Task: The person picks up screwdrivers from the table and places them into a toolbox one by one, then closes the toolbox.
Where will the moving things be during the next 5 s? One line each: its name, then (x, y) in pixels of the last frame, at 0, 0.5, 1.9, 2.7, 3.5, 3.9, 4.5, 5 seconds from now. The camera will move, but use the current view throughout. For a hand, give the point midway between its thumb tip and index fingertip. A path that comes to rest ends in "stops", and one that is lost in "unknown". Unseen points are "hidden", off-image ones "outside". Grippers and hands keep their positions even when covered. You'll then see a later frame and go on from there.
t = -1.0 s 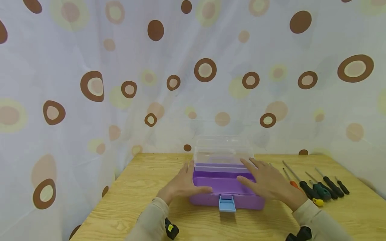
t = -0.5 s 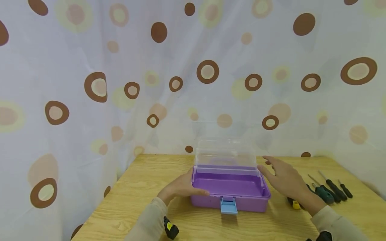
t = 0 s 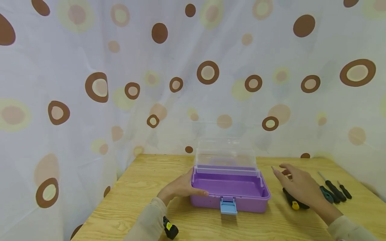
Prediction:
slim black and yellow screwdriver: (288, 195) (288, 195) (286, 191) (286, 186) (290, 176) (294, 169) (288, 167) (281, 167)
right hand: (276, 167) (285, 180) (287, 198) (289, 186) (296, 176) (302, 170) (295, 168) (290, 166)

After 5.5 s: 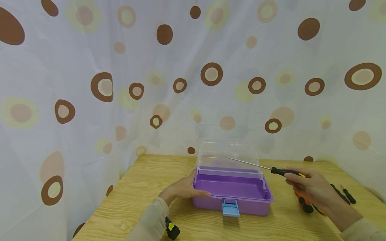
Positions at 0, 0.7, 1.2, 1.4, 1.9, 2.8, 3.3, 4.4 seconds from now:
slim black and yellow screwdriver: (276, 171) (261, 174) (253, 176) (249, 178) (243, 184) hidden hidden hidden
right hand: (285, 169) (269, 172) (261, 173) (257, 174) (251, 177) (251, 175) (257, 173) (271, 172)

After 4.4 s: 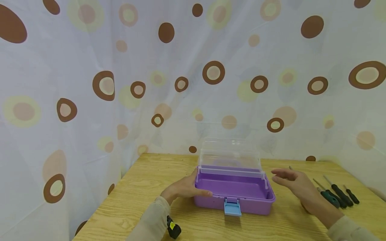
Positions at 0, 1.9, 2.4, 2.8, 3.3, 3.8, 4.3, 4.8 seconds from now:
orange and black screwdriver: (301, 192) (301, 192) (301, 192) (301, 192) (301, 193) (303, 188) (304, 183) (304, 180)

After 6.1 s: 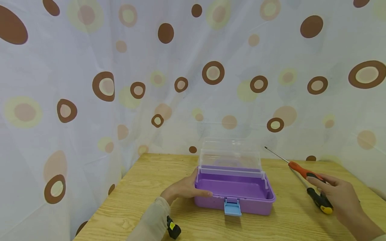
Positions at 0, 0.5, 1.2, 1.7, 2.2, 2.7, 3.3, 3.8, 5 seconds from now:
orange and black screwdriver: (295, 167) (289, 166) (272, 171) (259, 174) (249, 178) (247, 188) (247, 192) (247, 195) (247, 195)
right hand: (309, 173) (305, 173) (291, 172) (275, 173) (263, 174) (260, 176) (264, 173) (266, 171) (284, 171)

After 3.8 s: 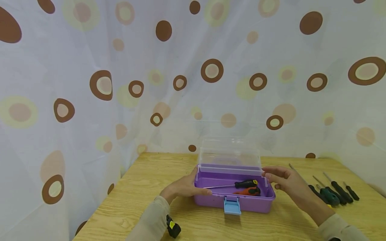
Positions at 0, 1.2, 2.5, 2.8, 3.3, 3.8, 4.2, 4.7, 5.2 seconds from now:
right hand: (266, 169) (283, 169) (308, 176) (310, 176) (313, 183) (316, 188) (315, 193) stops

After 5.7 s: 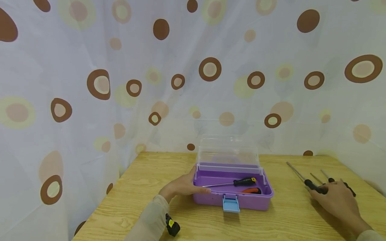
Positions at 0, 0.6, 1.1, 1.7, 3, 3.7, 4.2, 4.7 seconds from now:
large black and yellow screwdriver: (309, 184) (309, 180) (310, 177) (312, 177) (315, 167) (309, 164) (300, 165) (288, 168)
right hand: (313, 187) (314, 180) (317, 179) (321, 177) (326, 170) (322, 171) (315, 170) (304, 171)

